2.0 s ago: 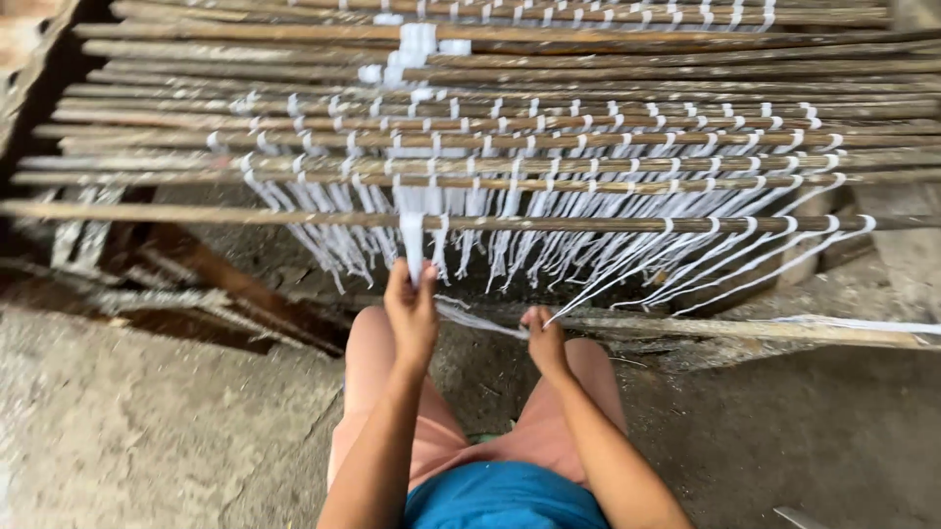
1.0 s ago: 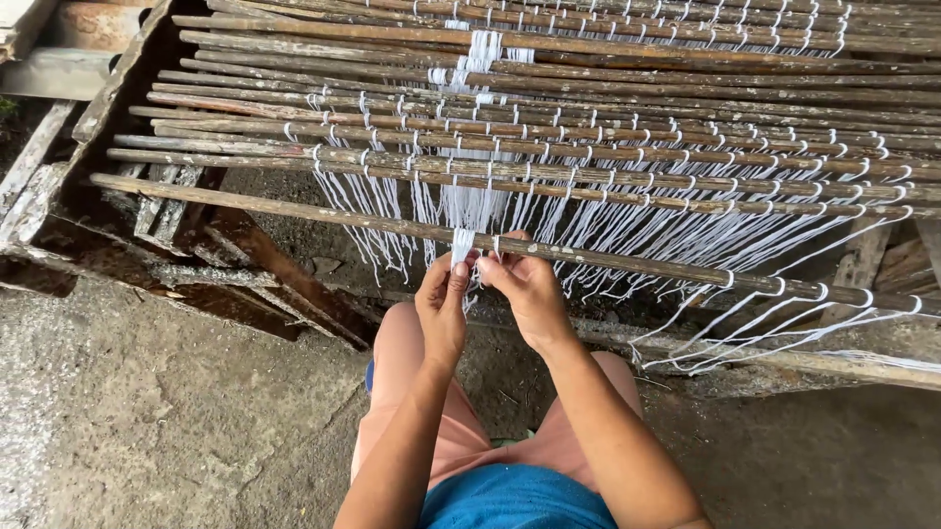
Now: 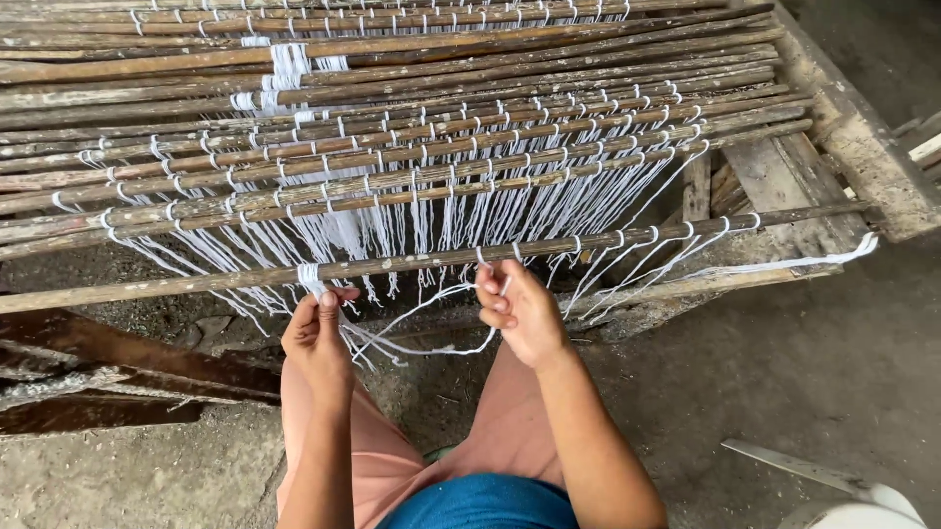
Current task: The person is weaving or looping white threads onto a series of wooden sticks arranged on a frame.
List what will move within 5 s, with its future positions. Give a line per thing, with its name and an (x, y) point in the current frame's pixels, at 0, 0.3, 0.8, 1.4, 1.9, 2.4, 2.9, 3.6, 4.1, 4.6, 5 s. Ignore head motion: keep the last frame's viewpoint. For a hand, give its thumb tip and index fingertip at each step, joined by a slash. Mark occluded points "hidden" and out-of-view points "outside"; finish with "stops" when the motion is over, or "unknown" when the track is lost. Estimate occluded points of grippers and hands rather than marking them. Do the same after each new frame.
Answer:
bunch of white threads: (315, 289) (315, 288) (320, 272) (337, 268) (329, 266) (330, 270) (325, 270) (321, 271) (311, 272) (311, 276) (301, 275)
white thread: (500, 301) (510, 288) (506, 253) (503, 266) (513, 263) stops
white thread: (448, 291) (452, 283) (451, 249) (473, 282) (481, 268) stops
white thread: hidden hidden hidden hidden hidden hidden (303, 294) (340, 315) (344, 295) (354, 325) (394, 335)
white thread: hidden hidden hidden hidden hidden hidden hidden hidden (299, 320) (286, 324) (352, 314)
left hand: (329, 291)/(344, 290) (328, 291)/(342, 290) (336, 277)/(348, 275) (347, 279)/(361, 283) (335, 282)/(350, 283) (328, 284)/(336, 274) (323, 283)/(336, 281) (314, 285)/(331, 279) (301, 284)/(319, 283) (309, 283)/(327, 288) (297, 285)/(315, 289)
right hand: (506, 258)/(481, 275) (520, 252)/(501, 263) (526, 214)/(495, 232) (457, 296)/(462, 305) (448, 358)/(469, 328) (350, 263)/(345, 255) (382, 253)/(374, 245) (355, 248)/(354, 237) (358, 255)/(353, 251) (373, 256)/(358, 227) (420, 249)/(397, 267)

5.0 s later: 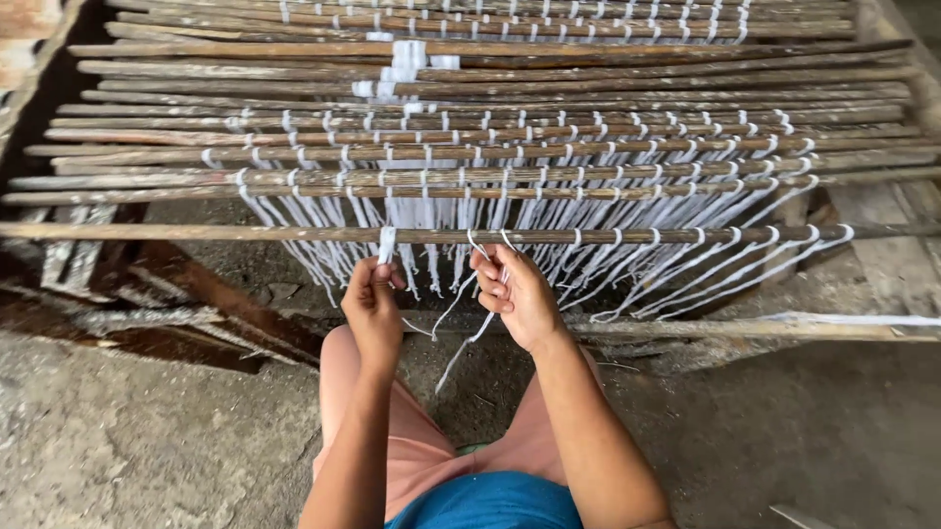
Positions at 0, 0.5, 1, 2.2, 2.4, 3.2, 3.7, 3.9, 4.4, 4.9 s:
bunch of white threads: (385, 254) (387, 252) (389, 252) (395, 254) (399, 253) (377, 262) (366, 253) (345, 243) (357, 248) (349, 252)
white thread: (490, 314) (526, 275) (520, 291) (509, 275) stops
white thread: (465, 287) (492, 278) (496, 291) (479, 274) stops
white thread: hidden hidden hidden hidden hidden (359, 273) (349, 295) (397, 312) (420, 280) (397, 291)
white thread: hidden hidden hidden hidden hidden hidden (284, 273) (365, 254) (383, 280) (345, 291)
left hand: (380, 263)/(396, 269) (385, 260)/(403, 270) (387, 260)/(404, 271) (383, 271)/(396, 268) (393, 270)/(402, 270) (369, 274)/(373, 265) (361, 262)/(372, 262) (334, 244)/(352, 249) (360, 247)/(374, 258) (340, 262)/(357, 255)
right hand: (499, 246)/(473, 260) (523, 249)/(484, 275) (482, 330)/(481, 347) (440, 340)/(439, 363) (404, 255)/(404, 242) (383, 250)/(386, 242) (400, 245)/(380, 248) (435, 245)/(410, 256) (457, 239)/(417, 271) (449, 391)/(465, 390)

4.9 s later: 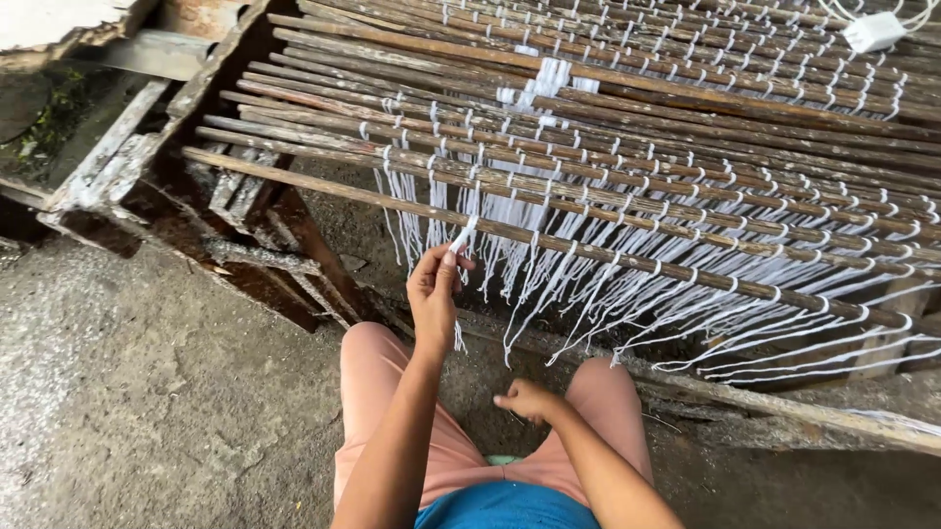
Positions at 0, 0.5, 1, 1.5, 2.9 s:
bunch of white threads: (459, 244) (454, 246) (428, 233) (431, 250) (402, 226)
left hand: (449, 251)/(464, 248) (439, 258)/(446, 260) (420, 241)/(427, 245) (429, 264)/(431, 265) (392, 231)/(402, 232)
right hand: (495, 400)/(510, 402) (463, 248)/(463, 245) (510, 263)/(502, 262) (489, 349)/(480, 359) (465, 269)/(451, 274)

